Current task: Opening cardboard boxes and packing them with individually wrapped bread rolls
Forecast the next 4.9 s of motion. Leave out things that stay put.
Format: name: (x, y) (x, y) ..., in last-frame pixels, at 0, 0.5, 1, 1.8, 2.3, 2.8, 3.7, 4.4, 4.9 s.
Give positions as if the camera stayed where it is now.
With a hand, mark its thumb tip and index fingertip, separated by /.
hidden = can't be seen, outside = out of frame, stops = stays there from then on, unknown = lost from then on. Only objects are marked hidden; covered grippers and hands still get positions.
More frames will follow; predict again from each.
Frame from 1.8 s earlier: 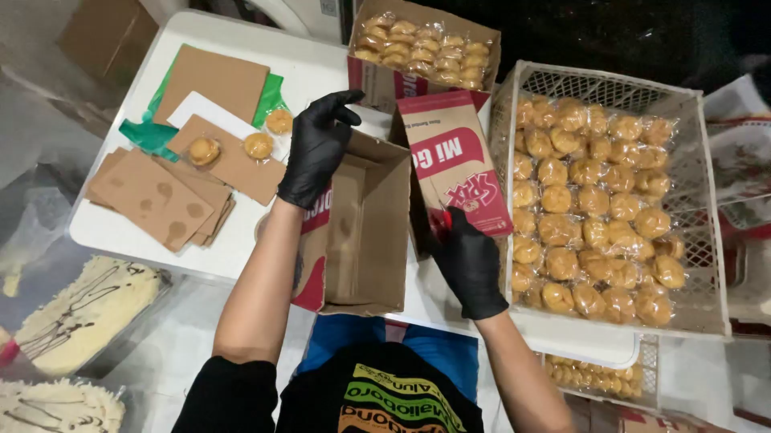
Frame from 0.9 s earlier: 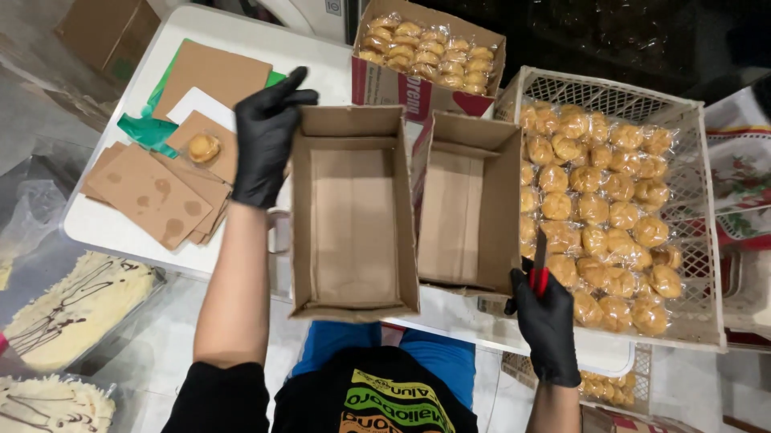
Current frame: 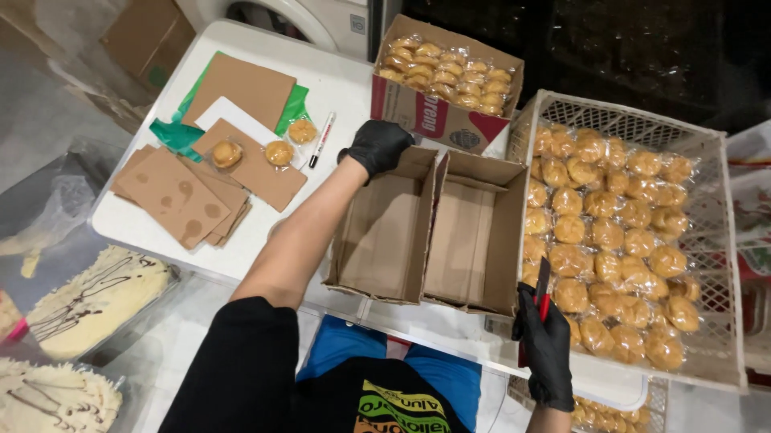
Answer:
wide cardboard box half: (383, 226) (389, 224) (379, 221) (379, 221) (379, 221) (379, 221) (378, 212) (365, 203) (379, 201)
narrow cardboard box half: (476, 233) (473, 236) (473, 236) (472, 224) (472, 228) (470, 231) (462, 244) (448, 234) (479, 238)
red utility knife: (542, 298) (556, 305) (515, 301) (328, 172) (332, 164) (328, 179) stops
left hand: (394, 153)/(403, 148) (396, 154)/(414, 147) (474, 336)/(480, 255) (329, 175)/(330, 158) (344, 173)/(333, 174) (314, 221)/(314, 207) (335, 290)/(347, 291) (361, 295)/(377, 281) (383, 333)/(418, 279)
right hand: (526, 295)/(517, 292) (535, 299)/(529, 288) (535, 290)/(497, 278) (450, 303)/(449, 288) (440, 307)/(448, 291) (437, 308)/(448, 298) (438, 324)/(437, 311) (445, 330)/(443, 323) (511, 305)/(525, 294)

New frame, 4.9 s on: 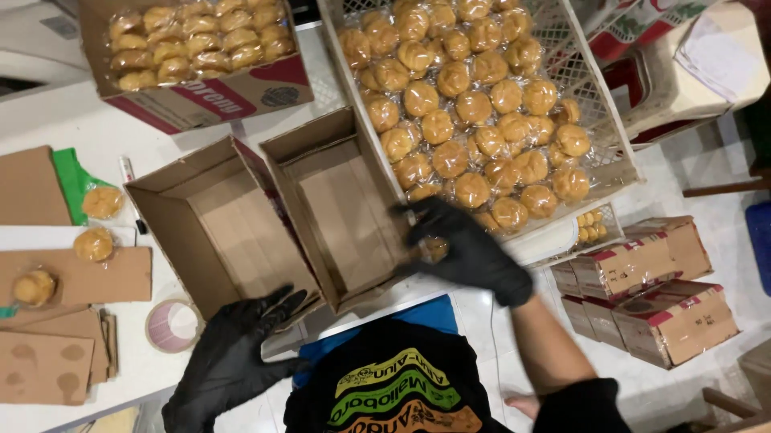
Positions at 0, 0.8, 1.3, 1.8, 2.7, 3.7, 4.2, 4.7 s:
wide cardboard box half: (223, 235) (238, 254) (236, 251) (187, 213) stops
narrow cardboard box half: (341, 207) (341, 207) (341, 207) (341, 207) (340, 222) (332, 223) stops
wrapped bread roll: hidden hidden hidden hidden (531, 88) (571, 72) (465, 166) (440, 191)
left hand: (309, 363)/(308, 292) (333, 328)/(305, 265) (327, 316)/(307, 260) (299, 284)/(276, 256) (367, 304)/(377, 272) (381, 328)/(385, 275) (417, 253)/(410, 200) (421, 207)/(426, 181)
right hand: (399, 270)/(405, 251) (537, 139)/(541, 61) (522, 150)/(534, 64) (524, 150)/(532, 66) (531, 140)/(527, 74) (551, 112)/(562, 54) (465, 194)/(445, 148) (456, 199)/(426, 161)

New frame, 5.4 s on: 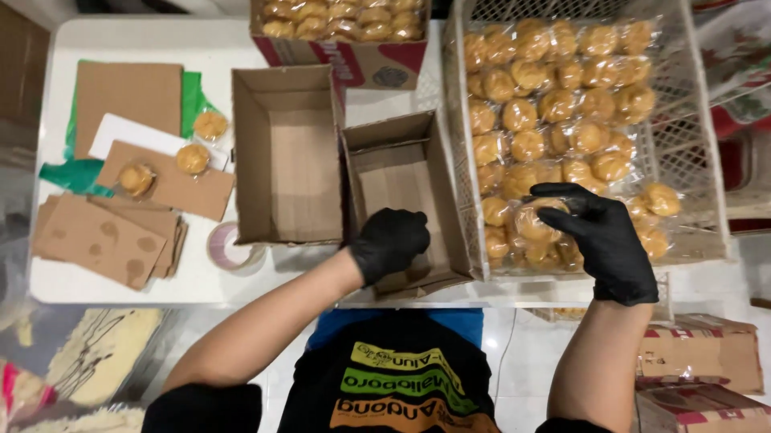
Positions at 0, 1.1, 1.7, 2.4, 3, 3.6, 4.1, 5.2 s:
wrapped bread roll: (538, 220) hidden (396, 279) stops
wrapped bread roll: hidden hidden hidden (530, 222) (417, 253) (405, 270) hidden (411, 284)
left hand: (410, 245)/(410, 246) (404, 270)/(407, 251) (398, 282)/(401, 253) (391, 275)/(392, 256) (402, 273)/(396, 256) (412, 274)/(404, 253) (419, 287)/(409, 259) (418, 300)/(414, 264)
right hand: (540, 212)/(533, 194) (396, 279)/(403, 271) (447, 233)/(452, 212) (556, 212)/(533, 182) (406, 264)/(414, 243) (405, 286)/(403, 227) (404, 269)/(407, 225) (488, 243)/(490, 205)

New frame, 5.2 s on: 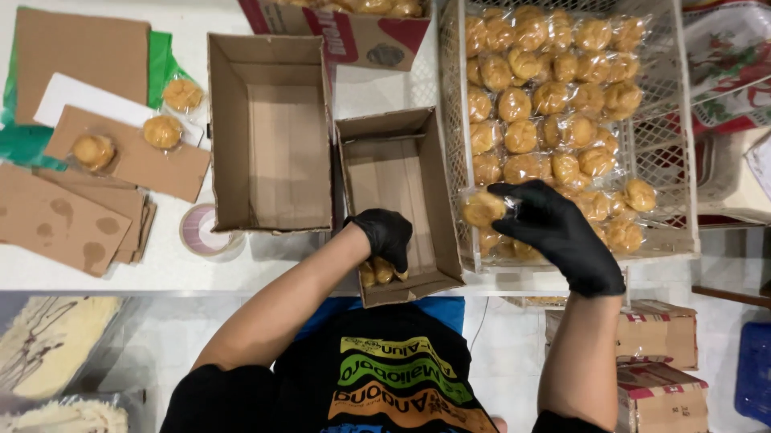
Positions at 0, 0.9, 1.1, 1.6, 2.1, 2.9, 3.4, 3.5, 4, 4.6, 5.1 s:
narrow cardboard box half: (398, 204) (398, 204) (398, 204) (398, 204) (398, 204) (410, 198) (405, 195) (406, 191) (408, 193) (417, 192) (420, 189)
wrapped bread roll: (383, 271) (381, 270) (380, 269) (384, 268) (389, 251) stops
wrapped bread roll: (399, 272) (398, 268) (398, 267) (401, 267) (401, 269) (397, 253) (402, 250) (403, 249) (409, 245) stops
wrapped bread roll: (483, 209) (414, 258) (414, 256) (418, 257) (414, 267) (421, 255) (426, 247) stops
wrapped bread roll: hidden hidden (562, 207) (446, 249) stops
wrapped bread roll: (640, 195) (640, 195) (640, 195) (640, 195) (640, 195) (640, 195) (640, 195) (640, 195) (640, 195) (625, 187) (621, 183)
left hand: (407, 288)/(402, 252) (415, 277)/(408, 253) (411, 279)/(406, 253) (412, 279)/(409, 251) (417, 269)/(412, 237) (411, 343)/(407, 305) (417, 336)/(414, 299) (413, 336)/(412, 300) (421, 321)/(420, 286) (424, 313)/(424, 280) (426, 308)/(426, 276)
right hand: (489, 232)/(491, 194) (485, 209)/(498, 194) (548, 216)/(575, 198) (452, 253)/(442, 215) (421, 259)/(411, 233) (404, 273)/(394, 246) (376, 267)/(368, 241) (386, 254)/(372, 229) (614, 234)/(629, 170) (600, 231)/(600, 179) (591, 224)/(592, 184)

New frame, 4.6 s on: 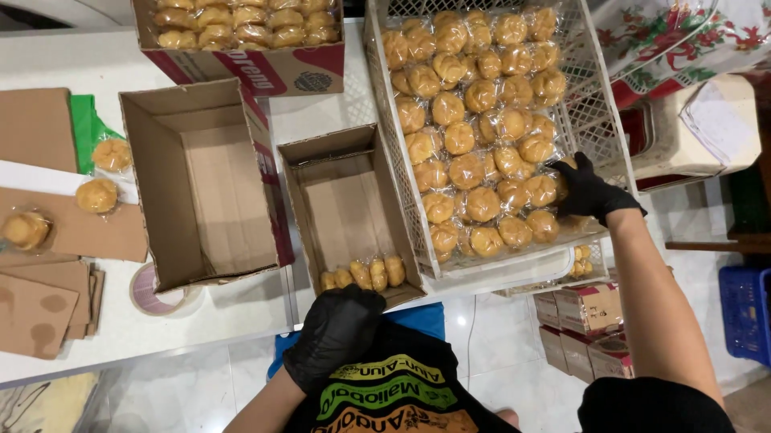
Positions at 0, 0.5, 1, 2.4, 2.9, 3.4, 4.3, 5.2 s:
narrow cardboard box half: (349, 220) (349, 219) (348, 219) (346, 210) stops
wrapped bread roll: (564, 171) (560, 168) (563, 166) (490, 138) (370, 216) (324, 246) (317, 257) (317, 257)
wrapped bread roll: hidden hidden hidden hidden hidden hidden (429, 170) (333, 241)
left hand: (392, 331)/(388, 297) (392, 325)/(388, 294) (399, 320)/(395, 290) (404, 293)/(395, 268) (391, 301)/(372, 275) (399, 318)/(400, 275) (379, 300)/(389, 279) (401, 309)/(389, 289)
right hand: (554, 214)/(544, 165) (543, 209)/(538, 171) (543, 168)/(560, 156) (499, 150)/(511, 106) (363, 236)/(358, 174) (323, 253)/(315, 236) (431, 172)/(452, 136) (331, 246)/(319, 203)

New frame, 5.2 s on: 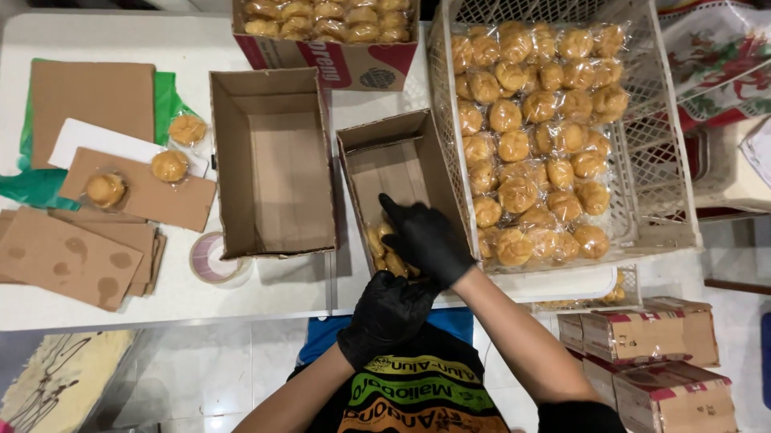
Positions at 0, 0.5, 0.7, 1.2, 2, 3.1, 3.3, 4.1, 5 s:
wrapped bread roll: (513, 247) (505, 258) (497, 261) (442, 204) (404, 228) (406, 238) stops
wrapped bread roll: hidden hidden hidden hidden hidden (551, 178) (522, 197) hidden (420, 235)
wrapped bread roll: hidden hidden hidden hidden (533, 247) (533, 247) (533, 247) (533, 247) (511, 196)
left hand: (450, 307)/(440, 285) (453, 312)/(448, 270) (452, 310)/(443, 258) (420, 219)/(420, 166) (407, 216)/(397, 204) (411, 214)/(400, 205) stops
right hand: (384, 239)/(376, 196) (497, 264)/(510, 246) (506, 278)/(507, 250) (439, 228)/(454, 174) (401, 235)/(399, 218) (533, 193)/(551, 161) (528, 196)/(521, 168) (407, 217)/(412, 195) (512, 196)/(526, 180)

